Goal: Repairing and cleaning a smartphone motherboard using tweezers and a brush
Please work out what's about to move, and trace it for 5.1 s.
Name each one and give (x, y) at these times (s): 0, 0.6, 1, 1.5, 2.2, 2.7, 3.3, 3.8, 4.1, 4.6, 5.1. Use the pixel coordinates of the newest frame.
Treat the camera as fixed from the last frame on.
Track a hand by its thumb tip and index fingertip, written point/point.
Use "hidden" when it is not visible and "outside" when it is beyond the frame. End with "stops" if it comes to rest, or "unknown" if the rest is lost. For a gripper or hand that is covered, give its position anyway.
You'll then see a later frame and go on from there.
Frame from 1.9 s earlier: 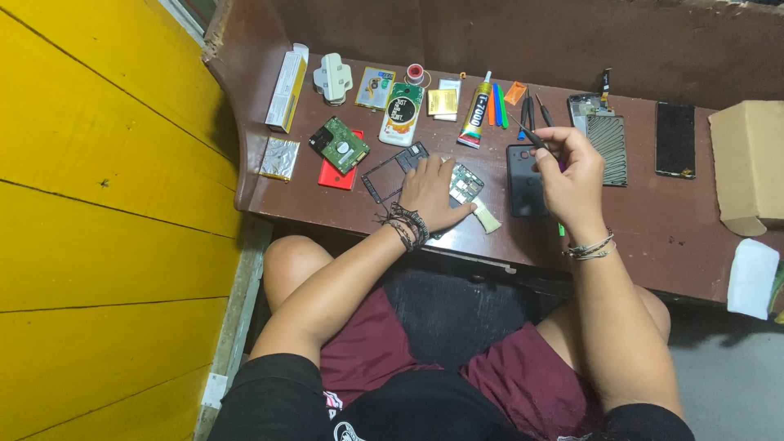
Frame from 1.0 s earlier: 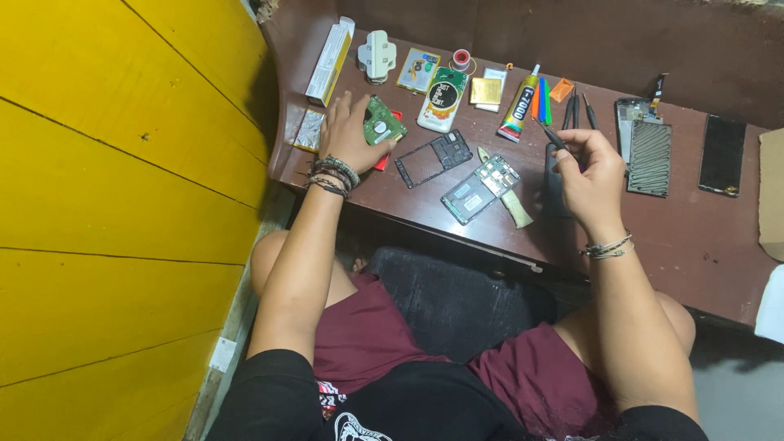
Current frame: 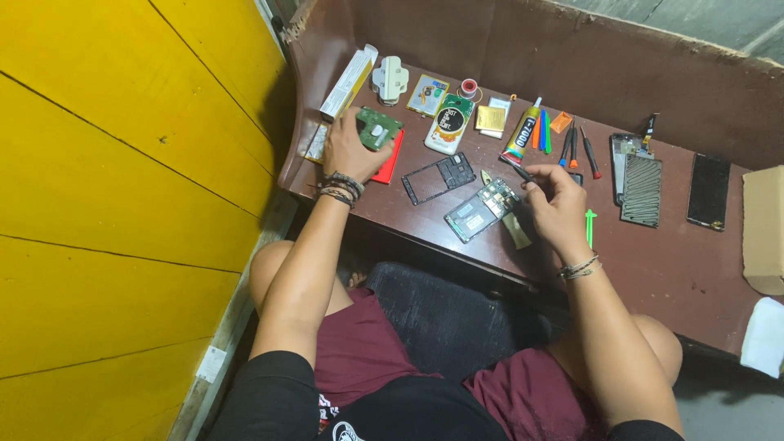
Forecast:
green hard drive: (376, 127) (430, 120) (426, 114) stops
red phone back cover: (388, 160) (388, 160) (388, 160) (382, 152) (457, 123) (571, 147) (565, 157) (564, 161) stops
black screwdriver with purple cap: (526, 174) (534, 173) (533, 171) (528, 173) (608, 157) (638, 169) (627, 166) (615, 166) (607, 174) (594, 182) (585, 182)
left hand: (390, 147)/(360, 113) (443, 136)/(417, 107) (441, 129)/(415, 100) (381, 154)/(362, 133) (439, 153)/(428, 113) (535, 174)/(553, 137) (535, 181)/(552, 147) (538, 187)/(557, 150) (534, 194)/(534, 156) (521, 190)/(523, 156) (539, 190)/(546, 157)
right hand: (534, 185)/(528, 170) (541, 185)/(536, 170) (541, 184)/(535, 169) (537, 183)/(532, 168) (615, 172)/(614, 156) (639, 181)/(640, 165) (627, 175)/(627, 158) (618, 177)/(618, 161) (614, 185)/(612, 172) (599, 192)/(595, 179) (593, 193)/(590, 180)

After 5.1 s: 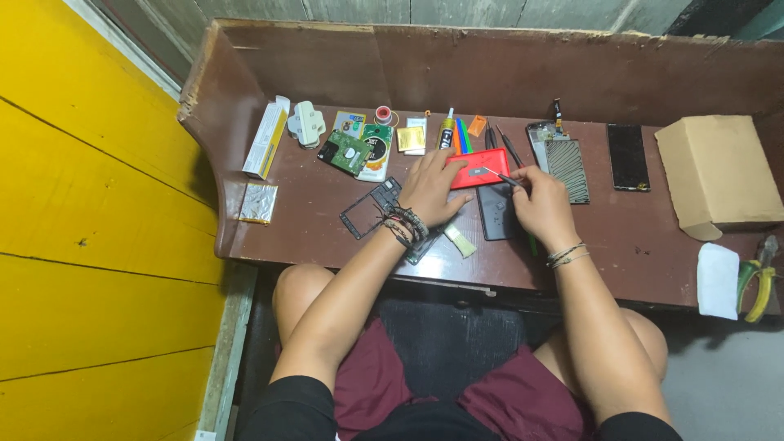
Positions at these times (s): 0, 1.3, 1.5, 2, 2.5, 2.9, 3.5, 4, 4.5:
left hand: (467, 198)/(465, 165) (470, 202)/(468, 168) (470, 202)/(469, 169) (468, 201)/(469, 170) (473, 203)/(475, 172) (479, 207)/(488, 175) stops

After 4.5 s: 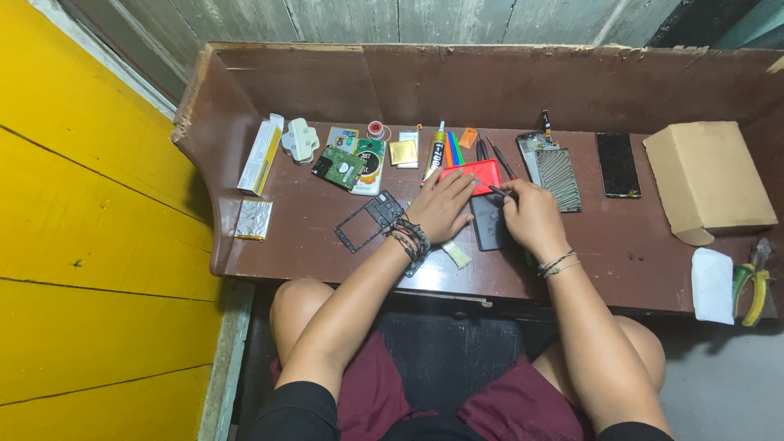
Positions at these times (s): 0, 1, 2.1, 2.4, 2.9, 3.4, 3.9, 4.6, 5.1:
opened smartphone with exposed motherboard: (418, 258) (418, 258) (418, 258) (427, 237) (424, 226) (424, 193) (434, 182) (444, 180) (418, 163)
black screwdriver with purple cap: (499, 191) (504, 188) (510, 185) (506, 187) (503, 184) (484, 187) (486, 189) (489, 192) (484, 200)
left hand: (475, 216)/(475, 183) (475, 220)/(476, 190) (436, 233)/(416, 216) (436, 255)/(414, 223) (435, 243)/(411, 206) (440, 197)/(424, 183) (458, 195)/(428, 187) (449, 177)/(448, 170) (426, 170)/(420, 148)
right hand: (508, 199)/(501, 189) (513, 196)/(506, 186) (519, 192)/(512, 182) (512, 193)/(506, 183) (510, 191)/(502, 180) (496, 179)/(484, 162) (463, 192)/(458, 173) (476, 190)/(474, 165) (475, 195)/(474, 171)

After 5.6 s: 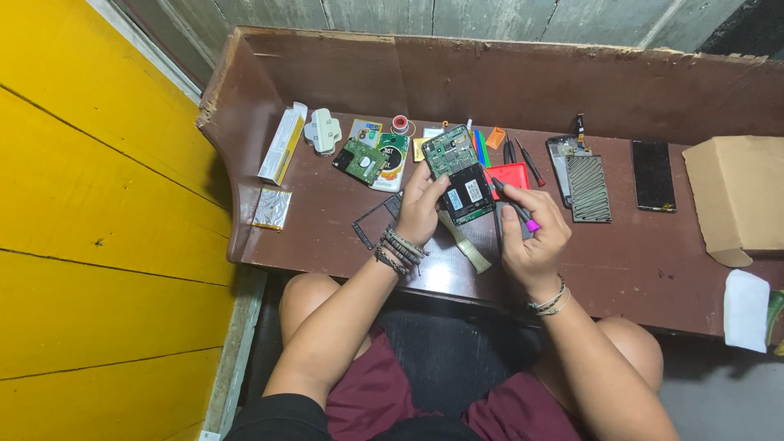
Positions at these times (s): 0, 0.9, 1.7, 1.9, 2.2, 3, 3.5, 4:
opened smartphone with exposed motherboard: (459, 174) (432, 146) (435, 151) (439, 159) (436, 173) (433, 176) (431, 175) (426, 171)
left hand: (441, 173)/(447, 154) (435, 172)/(417, 138) (440, 179)/(425, 143) (443, 186)/(434, 159) (448, 194)/(442, 193) (456, 207)/(447, 208) (449, 206)/(444, 205) (453, 201)/(442, 201)
right hand: (506, 203)/(505, 187) (505, 207)/(502, 199) (505, 199)/(503, 198) (498, 198)/(499, 200) (491, 209)/(492, 205) (496, 196)/(494, 199) (490, 201)/(488, 192) (493, 199)/(492, 189)

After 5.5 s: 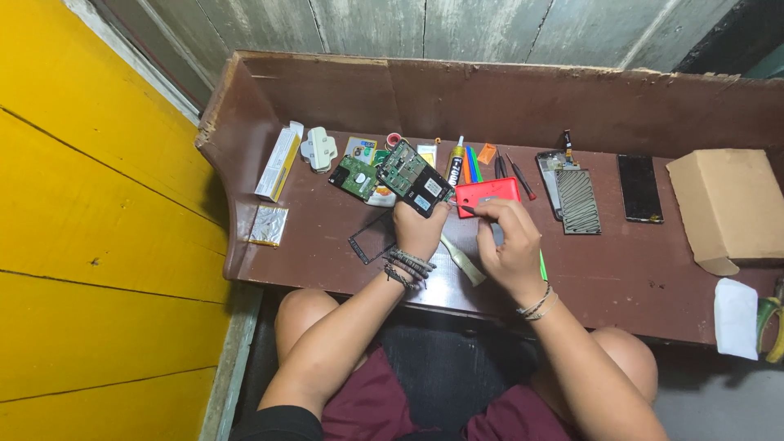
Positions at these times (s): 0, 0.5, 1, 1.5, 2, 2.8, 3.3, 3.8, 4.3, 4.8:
opened smartphone with exposed motherboard: (414, 179) (405, 173) (404, 172) (425, 186) (435, 191) (431, 192) (433, 193) (416, 185) stops
black screwdriver with purple cap: (475, 211) (480, 207) (478, 203) (468, 203) (467, 209) (469, 204) (470, 201) (521, 174) (504, 182) (508, 180)
left hand: (444, 210)/(428, 205) (438, 196)/(431, 192) (439, 199)/(434, 192) (452, 219)/(445, 213) (458, 229)/(445, 215) (451, 226)/(440, 216) (453, 227)/(442, 216) (441, 220)/(433, 211) stops
right hand: (481, 215)/(475, 211) (486, 213)/(479, 207) (483, 212)/(471, 207) (465, 220)/(461, 214) (466, 226)/(465, 223) (460, 225)/(466, 225) (474, 219)/(474, 218) (525, 190)/(526, 193) (502, 203)/(505, 201) (503, 199)/(503, 197)

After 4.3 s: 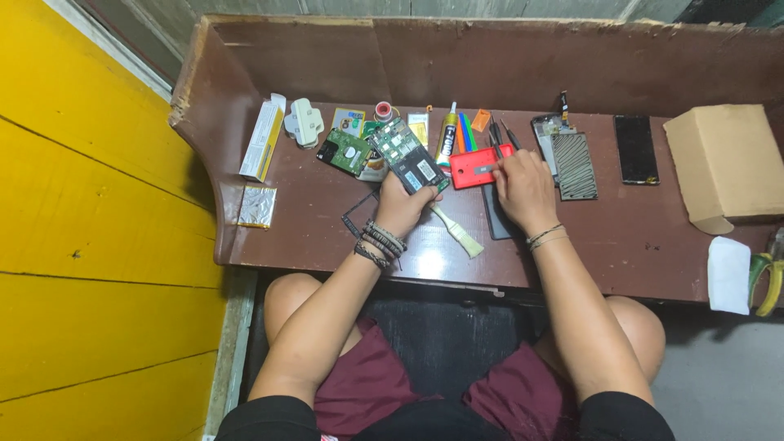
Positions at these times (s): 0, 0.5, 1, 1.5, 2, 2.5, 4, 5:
opened smartphone with exposed motherboard: (409, 157) (413, 158) (407, 143) (410, 136) (423, 146) (437, 157) (444, 174) (441, 175)
black screwdriver with purple cap: (499, 151) (502, 148) (492, 148) (489, 170) (499, 190) (500, 192) (467, 206) (462, 206)
left hand: (437, 191)/(428, 181) (440, 194)/(430, 183) (424, 159)/(428, 158) (428, 156)/(435, 155) (440, 160)/(443, 162) (466, 185)/(457, 177) (461, 211)/(450, 198) (454, 210)/(445, 197)
right hand: (496, 172)/(500, 170) (497, 168)/(497, 166) (492, 170)/(489, 152) (491, 181)/(498, 172) (475, 196)/(486, 178) (477, 191)/(478, 186) (473, 214)/(474, 212) (470, 215)/(474, 214)

